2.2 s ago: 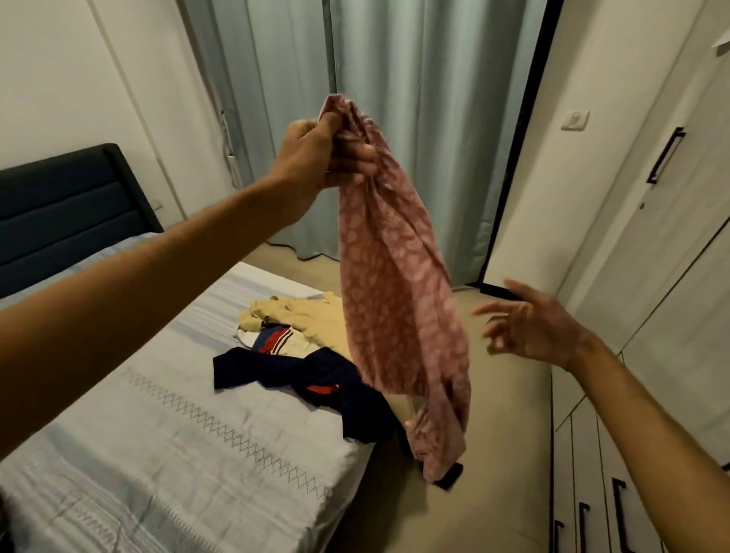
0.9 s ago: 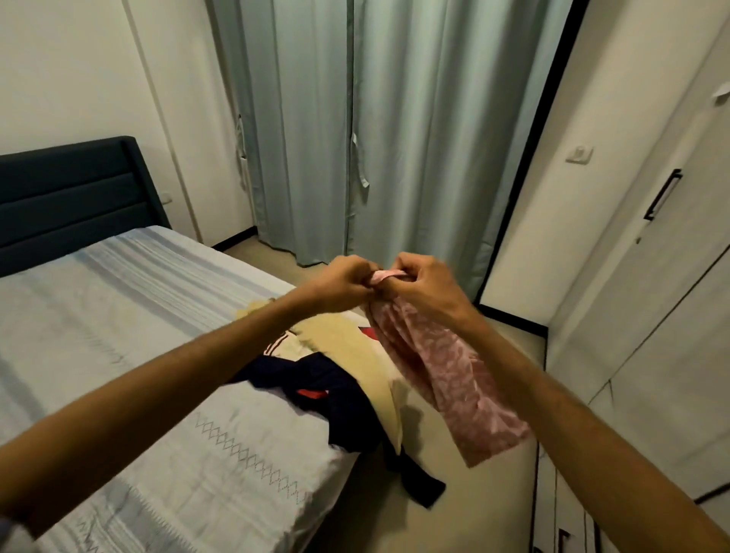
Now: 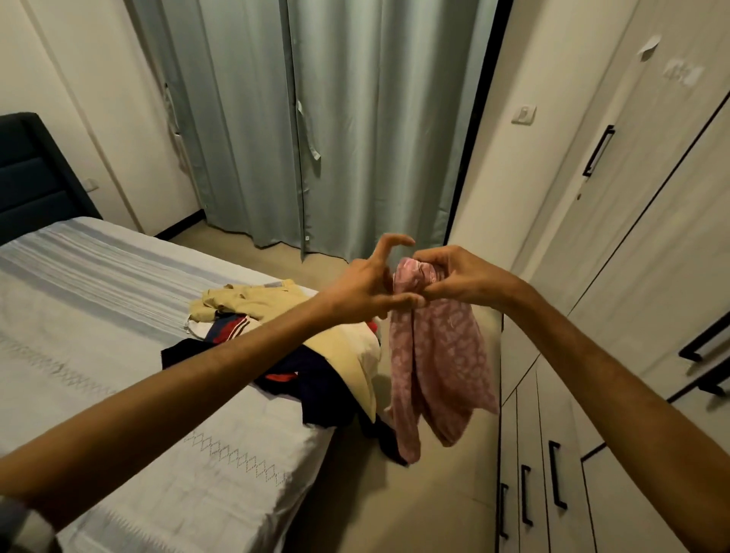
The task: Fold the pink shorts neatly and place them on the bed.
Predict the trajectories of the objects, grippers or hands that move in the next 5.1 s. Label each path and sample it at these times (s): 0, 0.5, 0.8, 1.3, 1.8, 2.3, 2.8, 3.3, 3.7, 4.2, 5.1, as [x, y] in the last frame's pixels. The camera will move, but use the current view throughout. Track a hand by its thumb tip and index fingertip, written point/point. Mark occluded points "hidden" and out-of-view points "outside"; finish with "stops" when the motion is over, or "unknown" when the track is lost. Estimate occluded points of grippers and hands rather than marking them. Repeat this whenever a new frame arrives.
pink patterned shorts: [439, 353] [423, 400] [405, 441] [408, 452] [403, 450] [435, 441] [427, 435] [413, 433] [411, 431] [423, 433] [415, 484]
left hand: [417, 298]/[410, 261] [400, 363]/[406, 344] [373, 427]/[397, 414] [363, 511]/[384, 472] [386, 465]/[411, 437] [401, 460]/[406, 454] [451, 385]/[450, 380] [390, 403]/[389, 411] [369, 403]/[372, 398] [362, 428]/[358, 426] [357, 458]/[356, 458]
right hand: [415, 300]/[406, 282] [449, 372]/[447, 363] [448, 410]/[442, 389] [432, 414]/[433, 415] [416, 405]/[421, 410] [435, 389]/[433, 387] [439, 406]/[449, 400] [477, 405]/[486, 387] [457, 391]/[471, 418] [487, 388]/[478, 398] [486, 434]/[472, 427]

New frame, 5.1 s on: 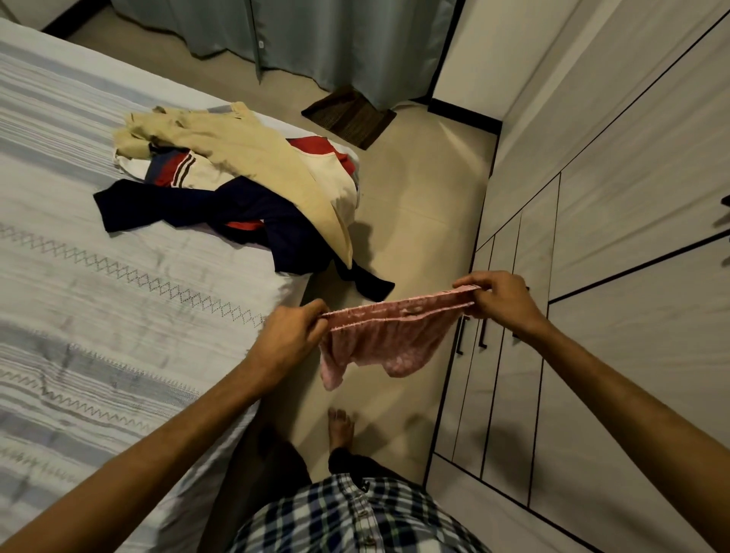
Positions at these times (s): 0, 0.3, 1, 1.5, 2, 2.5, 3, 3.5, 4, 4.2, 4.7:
pink patterned shorts: [390, 336] [386, 331] [374, 333] [375, 331] [395, 316] [400, 330] [411, 336] [408, 338] [412, 343] [414, 344] [400, 344]
left hand: [328, 315]/[328, 315] [322, 315]/[331, 311] [298, 320]/[312, 318] [298, 309]/[312, 305] [328, 320]/[346, 315] [378, 398]/[387, 365] [376, 387]/[388, 357] [355, 382]/[366, 361] [352, 387]/[363, 373] [359, 383]/[358, 369] [349, 355]/[335, 341]
right hand: [470, 288]/[456, 281] [460, 307]/[450, 306] [447, 304]/[447, 313] [455, 299]/[438, 305] [452, 267]/[459, 288] [432, 303]/[434, 285] [440, 298]/[437, 293] [453, 315]/[441, 299] [478, 310]/[468, 306] [474, 305]/[460, 311] [473, 305]/[472, 309]

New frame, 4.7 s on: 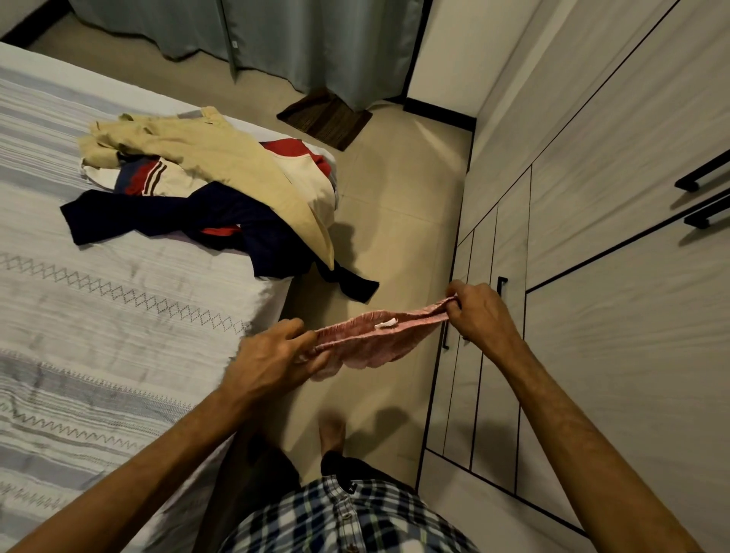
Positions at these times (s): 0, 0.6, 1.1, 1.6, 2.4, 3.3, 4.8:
pink patterned shorts: [379, 340] [389, 331] [396, 351] [387, 358] [377, 368] [356, 366] outside
left hand: [326, 354]/[313, 341] [336, 371]/[333, 357] [354, 395]/[362, 388] [344, 355]/[353, 329] [374, 324]/[391, 307] [347, 367]/[331, 358] outside
right hand: [450, 297]/[449, 301] [457, 287]/[447, 306] [420, 334]/[425, 294] [411, 313]/[397, 314] [387, 303]/[369, 294] [398, 339]/[393, 329] outside

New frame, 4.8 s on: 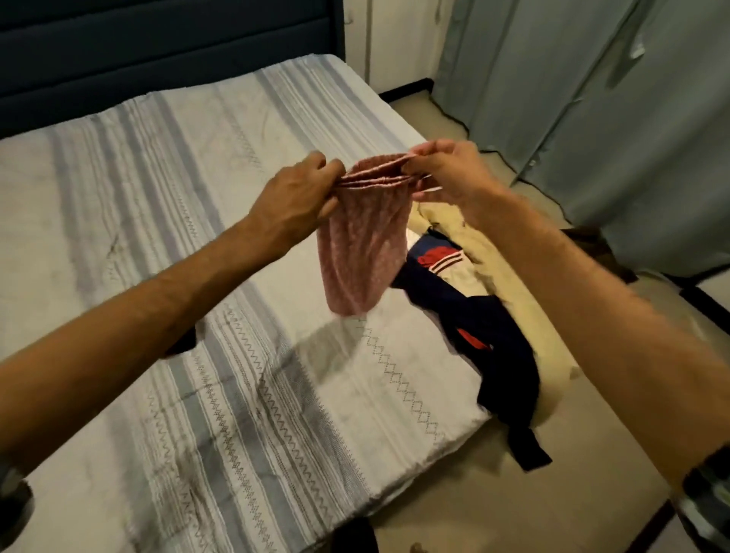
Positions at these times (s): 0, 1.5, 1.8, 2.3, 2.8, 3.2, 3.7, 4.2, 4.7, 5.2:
pink patterned shorts: [365, 234] [374, 387] [365, 368] [363, 369] [363, 368] [365, 375] [368, 387] [368, 384] [379, 399] [366, 391]
left hand: [333, 202]/[334, 183] [366, 410]/[363, 412] [340, 343]/[338, 344] [329, 348]/[331, 346] [338, 377]/[340, 383] [349, 419]/[346, 417] [359, 464]/[365, 429] [353, 438]/[353, 425] [332, 379]/[334, 372] [332, 369]/[332, 363]
right hand: [407, 176]/[408, 170] [407, 388]/[401, 400] [366, 338]/[365, 338] [371, 335]/[369, 333] [395, 363]/[394, 363] [409, 399]/[411, 389] [410, 426]/[392, 408] [418, 405]/[410, 402] [412, 355]/[413, 359] [402, 355]/[400, 350]

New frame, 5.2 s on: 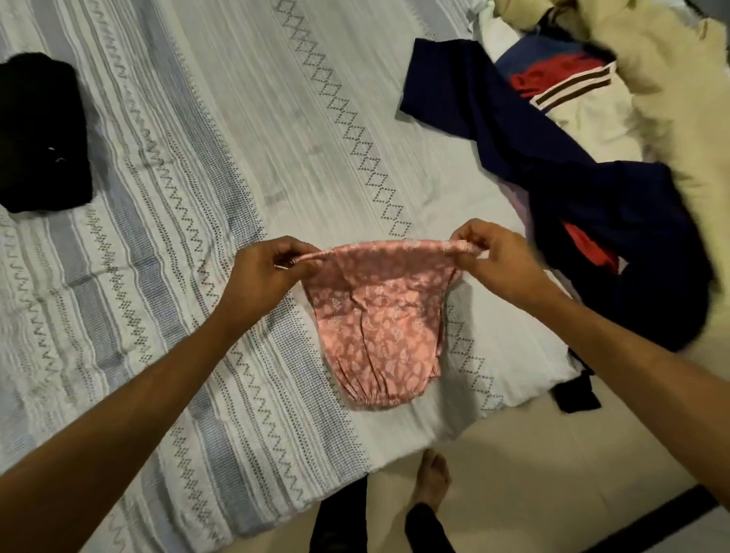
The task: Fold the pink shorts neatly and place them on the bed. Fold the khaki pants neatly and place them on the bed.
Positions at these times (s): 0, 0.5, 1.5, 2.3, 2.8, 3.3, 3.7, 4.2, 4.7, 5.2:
pink patterned shorts: [380, 319] [389, 358] [348, 316] [254, 346] [224, 334] [25, 200] [15, 123] [15, 123] [15, 123] hidden
left hand: [319, 272]/[319, 261] [328, 412]/[320, 408] [314, 326]/[307, 306] [220, 384]/[213, 377] [174, 339]/[164, 318] outside outside [91, 267]/[75, 243] [211, 283]/[190, 252] [322, 275]/[293, 226]
right hand: [457, 263]/[456, 253] [481, 382]/[469, 368] [373, 319]/[381, 306] [289, 330]/[310, 297] [205, 333]/[225, 309] outside outside/[4, 104] [149, 231]/[137, 221] [258, 268]/[248, 237] [483, 248]/[489, 216]

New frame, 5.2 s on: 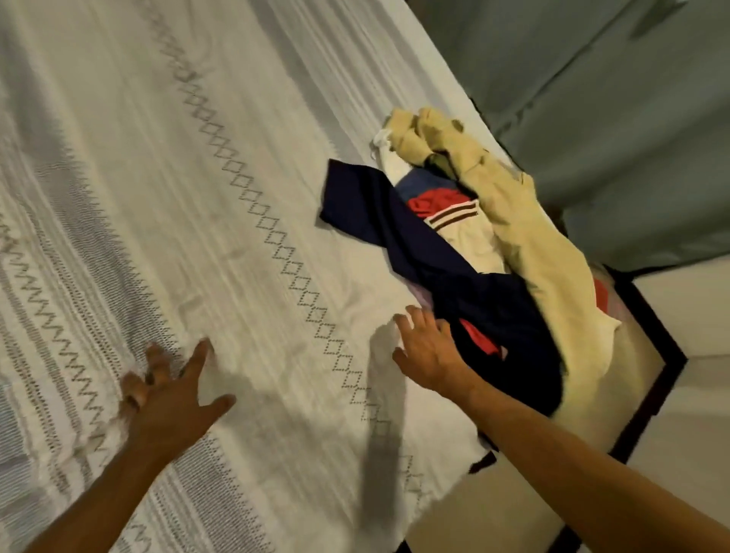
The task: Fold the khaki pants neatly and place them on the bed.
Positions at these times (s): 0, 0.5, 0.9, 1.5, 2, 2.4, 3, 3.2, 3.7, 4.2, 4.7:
khaki pants: [530, 234] [530, 234] [559, 227] [474, 323] [676, 476] hidden hidden hidden hidden outside outside
left hand: [244, 391]/[207, 336] [394, 302]/[363, 273] [431, 279]/[397, 268] [426, 279]/[385, 261] [677, 488]/[625, 441] unknown
right hand: [402, 347]/[404, 315] [516, 257]/[523, 237] [521, 257]/[534, 272] [465, 359]/[468, 331] [624, 414]/[612, 380] unknown

